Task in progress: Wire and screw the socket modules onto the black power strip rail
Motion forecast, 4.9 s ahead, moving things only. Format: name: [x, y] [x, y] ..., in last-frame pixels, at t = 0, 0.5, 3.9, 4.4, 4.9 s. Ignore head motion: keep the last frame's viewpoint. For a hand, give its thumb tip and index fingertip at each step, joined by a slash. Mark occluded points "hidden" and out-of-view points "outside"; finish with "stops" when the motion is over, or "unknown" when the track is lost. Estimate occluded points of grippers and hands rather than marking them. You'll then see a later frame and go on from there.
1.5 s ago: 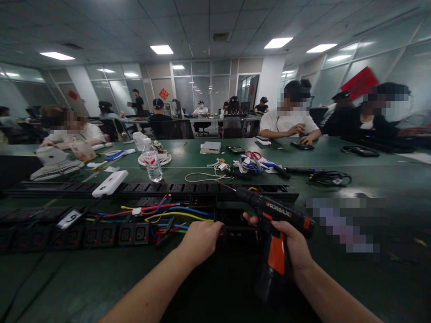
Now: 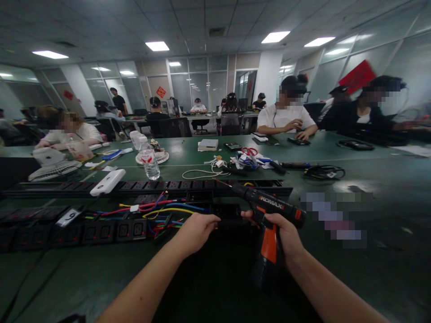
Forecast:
black and orange cordless drill: [271, 220] [271, 220] hidden hidden [275, 296]

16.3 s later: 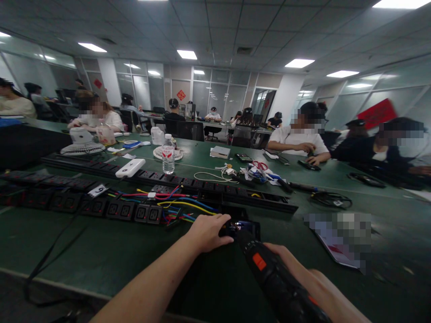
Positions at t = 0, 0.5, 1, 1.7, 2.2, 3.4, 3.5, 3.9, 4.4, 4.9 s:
left hand: [232, 239]/[230, 219] [232, 239]/[230, 219] [231, 239]/[231, 219] [228, 237]/[231, 219] [223, 236]/[230, 220] stops

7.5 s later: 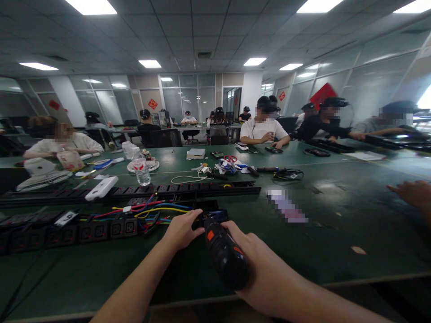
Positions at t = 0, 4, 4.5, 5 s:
black and orange cordless drill: [224, 253] hidden hidden [235, 261]

